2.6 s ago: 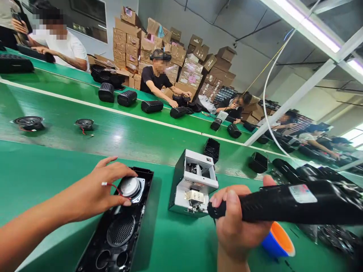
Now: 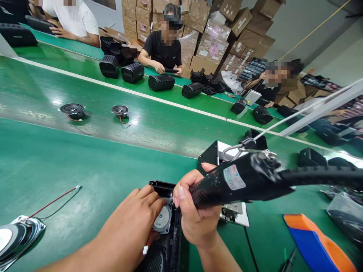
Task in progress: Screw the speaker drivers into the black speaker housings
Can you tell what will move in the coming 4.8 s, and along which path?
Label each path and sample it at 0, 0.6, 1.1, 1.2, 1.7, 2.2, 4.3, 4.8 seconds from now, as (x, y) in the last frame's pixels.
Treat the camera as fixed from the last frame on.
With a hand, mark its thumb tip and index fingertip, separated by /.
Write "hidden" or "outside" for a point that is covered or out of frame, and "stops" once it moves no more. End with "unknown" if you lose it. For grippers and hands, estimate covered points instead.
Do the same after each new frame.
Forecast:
black electric screwdriver: (230, 184) (220, 181) (279, 206) hidden outside outside hidden hidden
long black speaker housing: (159, 236) (157, 237) (154, 236) (156, 236) (153, 245) (154, 252) (154, 194) (154, 194)
silver speaker driver with red wire: (162, 218) (158, 214) (156, 212) (156, 210) (161, 211) (168, 213) hidden (161, 206)
silver speaker driver with red wire: (11, 241) (11, 241) (11, 241) (11, 241) (11, 241) (11, 241) outside outside
left hand: (152, 232)/(166, 214) (147, 228)/(166, 211) (149, 221)/(165, 210) (149, 221)/(165, 211) (149, 228)/(164, 214) (148, 231)/(165, 212) outside/(13, 258) unknown
right hand: (180, 188)/(198, 172) (178, 188)/(189, 179) (212, 194)/(243, 184) (271, 212)/(341, 208) (273, 216)/(357, 209) (209, 260)/outside unknown

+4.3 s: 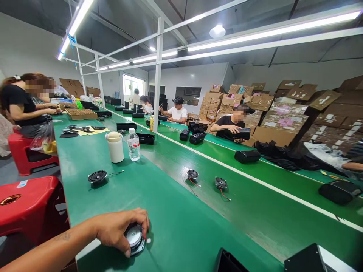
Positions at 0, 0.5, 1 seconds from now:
long black speaker housing: (230, 264) (230, 264) outside
silver speaker driver with red wire: (134, 237) outside outside

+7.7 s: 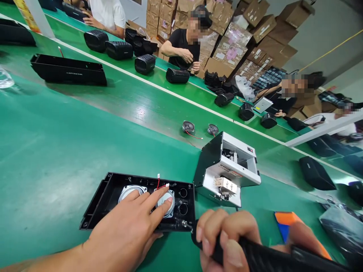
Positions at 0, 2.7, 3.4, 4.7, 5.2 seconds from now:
black electric screwdriver: (272, 261) (278, 267) hidden (264, 260) (266, 267)
long black speaker housing: (142, 202) (165, 239) (165, 237) (165, 241) (166, 243)
silver speaker driver with red wire: (132, 196) (159, 255) (159, 253) (160, 255) (160, 258)
silver speaker driver with red wire: (164, 203) (170, 207) stops
left hand: (157, 224)/(171, 203) (139, 251)/(166, 195) (144, 252)/(167, 194) (149, 257)/(166, 196) (156, 248)/(172, 196)
right hand: (240, 237)/(229, 253) (226, 230)/(220, 247) unknown

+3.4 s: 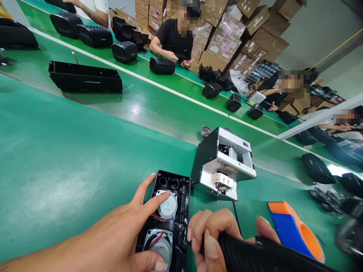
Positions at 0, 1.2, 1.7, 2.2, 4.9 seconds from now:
black electric screwdriver: hidden (262, 256) (264, 263) (237, 231) hidden
long black speaker housing: (163, 236) (164, 239) (165, 241) (158, 230) (158, 218)
silver speaker driver with red wire: (158, 252) (159, 254) (159, 257) (156, 246) (157, 234)
silver speaker driver with red wire: (167, 206) (167, 205) (169, 205) (164, 201) (163, 194)
left hand: (143, 251)/(165, 193) (148, 256)/(163, 194) (155, 247)/(169, 195) (147, 227)/(162, 191) (149, 212)/(159, 185)

